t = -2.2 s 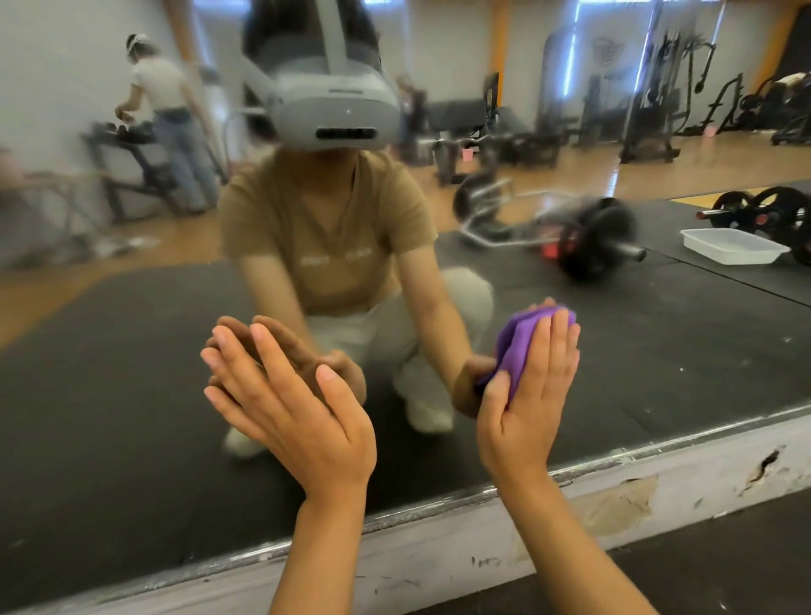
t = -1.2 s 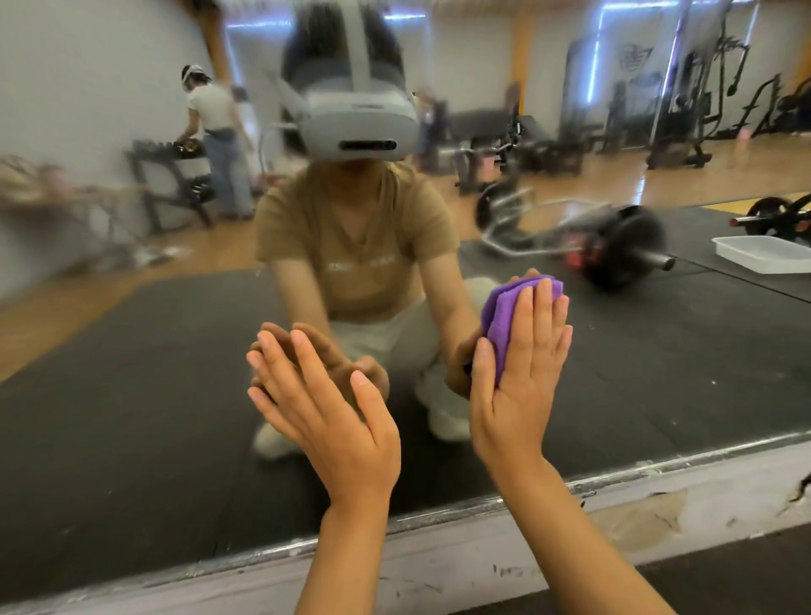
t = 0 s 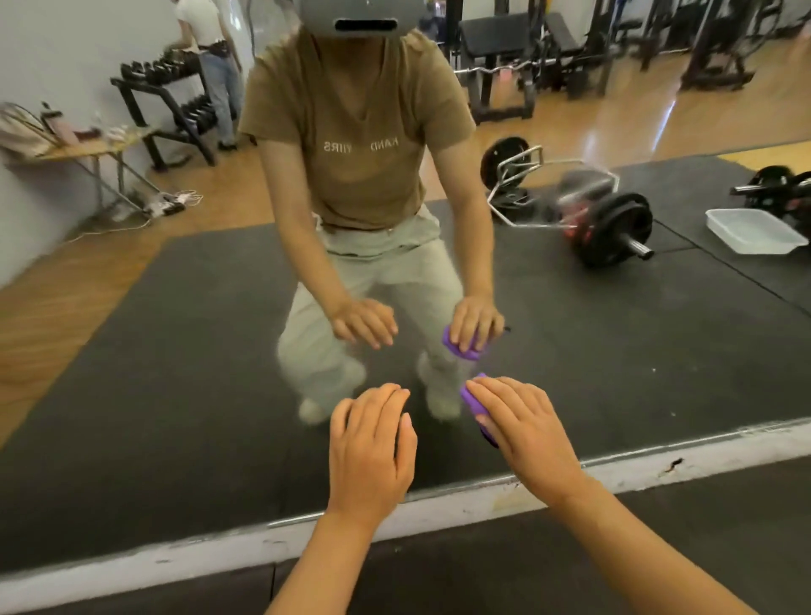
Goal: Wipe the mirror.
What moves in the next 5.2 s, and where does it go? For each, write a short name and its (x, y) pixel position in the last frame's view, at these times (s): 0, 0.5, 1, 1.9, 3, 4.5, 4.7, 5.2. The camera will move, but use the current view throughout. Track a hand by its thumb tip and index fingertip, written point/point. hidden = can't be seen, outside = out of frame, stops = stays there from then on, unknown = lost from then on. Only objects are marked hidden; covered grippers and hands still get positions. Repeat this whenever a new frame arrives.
purple cleaning cloth: (479, 403) (662, 188) outside hidden hidden hidden hidden hidden
left hand: (402, 411)/(402, 388) (527, 157)/(501, 141) outside unknown
right hand: (481, 410)/(473, 378) (697, 174)/(623, 180) outside unknown

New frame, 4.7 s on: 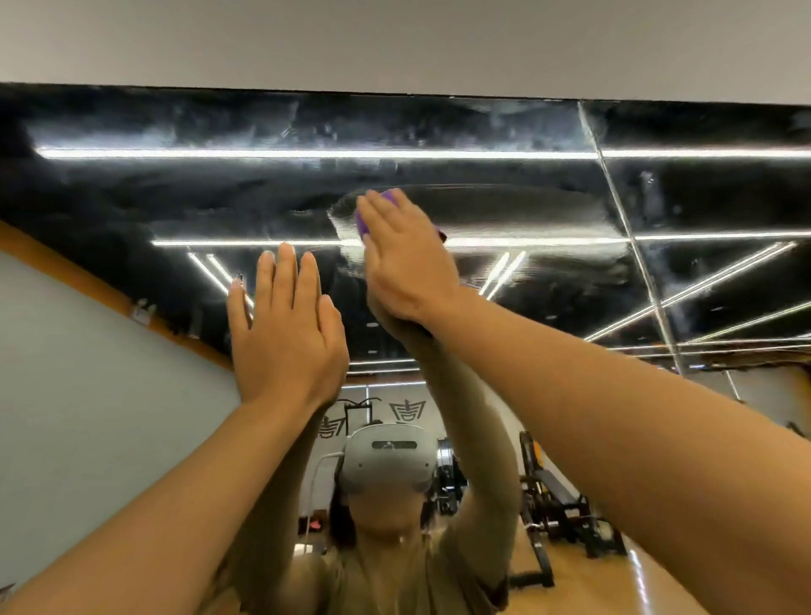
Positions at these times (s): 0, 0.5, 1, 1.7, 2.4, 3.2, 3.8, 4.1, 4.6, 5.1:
purple cleaning cloth: (378, 216) (583, 209) (373, 203) (606, 249) (343, 259) (591, 271) (341, 324) (343, 384) (335, 348) (396, 262)
left hand: (323, 296)/(301, 247) (328, 298)/(307, 250) (322, 298)/(305, 245) (311, 309)/(298, 258) (310, 307)/(295, 256) (312, 306)/(300, 255) (293, 317)/(293, 267) (290, 322)/(292, 267) (288, 322)/(292, 269) (299, 327)/(308, 272)
right hand: (370, 231)/(369, 194) (581, 213)/(586, 184) (368, 206)/(371, 173) (608, 256)/(613, 220) (337, 279)/(328, 234) (583, 278)/(605, 242) (352, 360)/(321, 327) (363, 400)/(320, 383) (353, 381)/(319, 340) (407, 277)/(387, 242)

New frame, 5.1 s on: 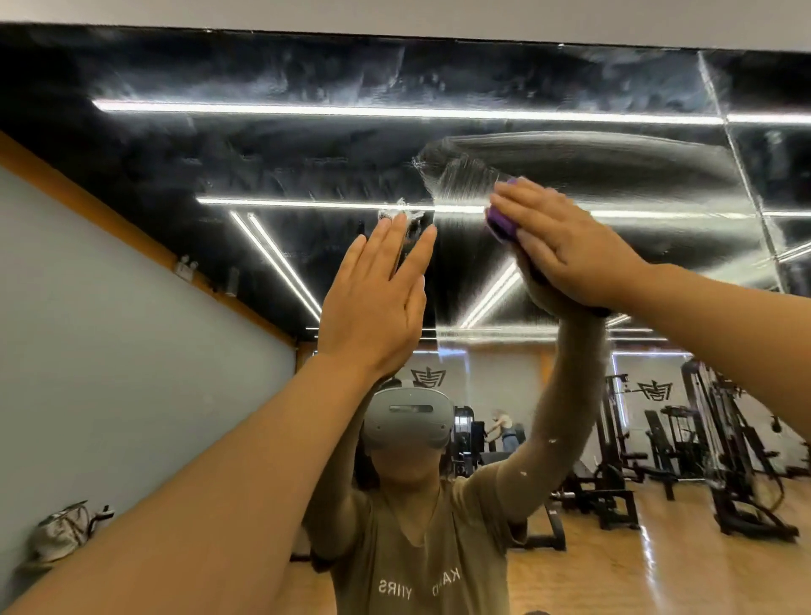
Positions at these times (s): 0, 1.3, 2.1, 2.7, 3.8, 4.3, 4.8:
purple cleaning cloth: (504, 218) (603, 365) (605, 352) (575, 237) (612, 390) (632, 247) (678, 378)
left hand: (419, 275)/(422, 224) (532, 304)/(510, 243) (549, 329)/(531, 274) (551, 330)/(533, 277) (551, 332)/(530, 276) (587, 333)/(561, 271) (621, 337)/(584, 279)
right hand: (517, 233)/(494, 198) (625, 405)/(581, 355) (605, 390)/(591, 326) (581, 259)/(573, 208) (625, 436)/(591, 376) (650, 271)/(622, 224) (692, 415)/(662, 356)

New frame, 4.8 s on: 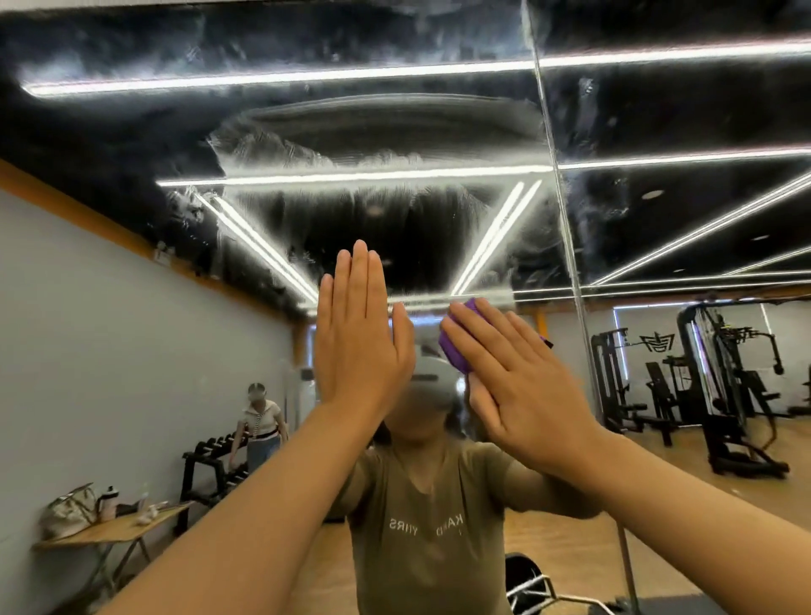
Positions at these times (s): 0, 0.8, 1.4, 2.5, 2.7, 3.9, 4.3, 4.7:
purple cleaning cloth: (461, 337) (510, 320) (504, 197) (516, 268) (538, 358) (509, 317) (506, 356) (489, 370)
right hand: (469, 372)/(451, 317) (499, 329)/(495, 273) (491, 192)/(500, 147) (509, 280)/(512, 233) (518, 381)/(515, 325) (492, 336)/(495, 276) (488, 375)/(497, 311) (468, 388)/(469, 324)

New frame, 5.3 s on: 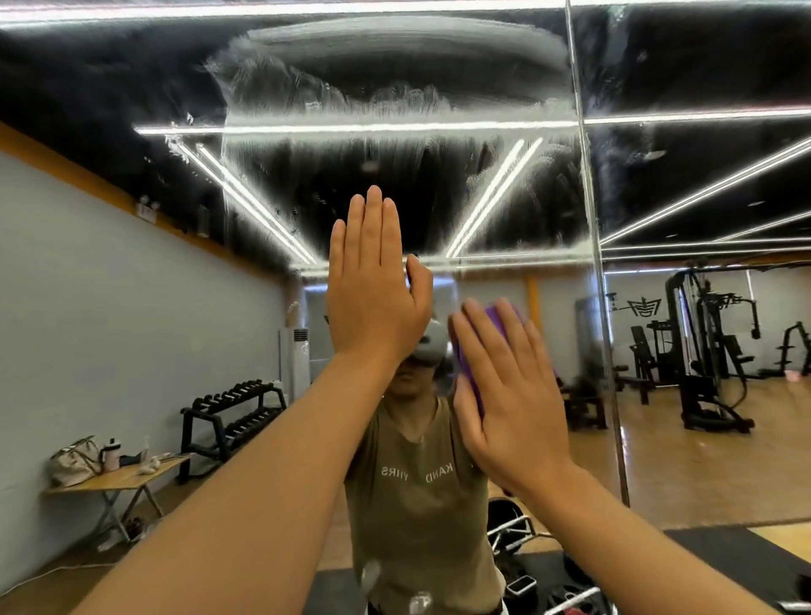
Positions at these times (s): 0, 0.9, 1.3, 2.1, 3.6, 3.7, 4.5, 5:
purple cleaning cloth: (488, 342) (476, 359) (440, 249) (408, 321) (406, 248) (406, 250) (379, 236) (332, 317)
left hand: (407, 254)/(378, 195) (404, 253)/(382, 193) (350, 317)/(341, 255) (347, 317)/(340, 259) (331, 324)/(323, 265) (331, 324)/(325, 266) (296, 333)/(296, 270) (281, 331)/(274, 269)
right hand: (461, 373)/(464, 310) (456, 403)/(447, 339) (435, 264)/(422, 209) (407, 355)/(375, 303) (401, 266)/(403, 216) (404, 265)/(404, 216) (380, 262)/(376, 207) (318, 358)/(315, 292)

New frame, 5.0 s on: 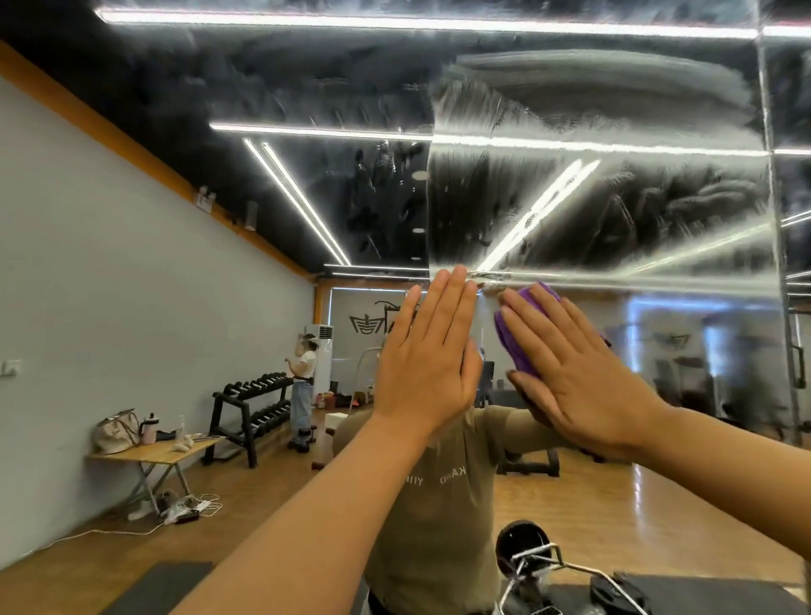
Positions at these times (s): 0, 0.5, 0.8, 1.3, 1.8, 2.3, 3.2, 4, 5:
purple cleaning cloth: (522, 327) (517, 217) (506, 352) (476, 242) (468, 389) (465, 212) (477, 258) (481, 381) (592, 250)
left hand: (470, 334)/(463, 276) (464, 336)/(463, 282) (451, 332)/(449, 278) (438, 341)/(438, 283) (424, 341)/(416, 281) (426, 350)/(421, 288) (424, 349)/(418, 291) (453, 354)/(417, 287) (462, 362)/(427, 302)
right hand: (508, 364)/(502, 301) (504, 234)/(515, 176) (494, 387)/(481, 328) (469, 268)/(458, 214) (472, 430)/(444, 376) (467, 228)/(458, 180) (485, 276)/(460, 235) (502, 407)/(459, 371) (599, 273)/(587, 220)

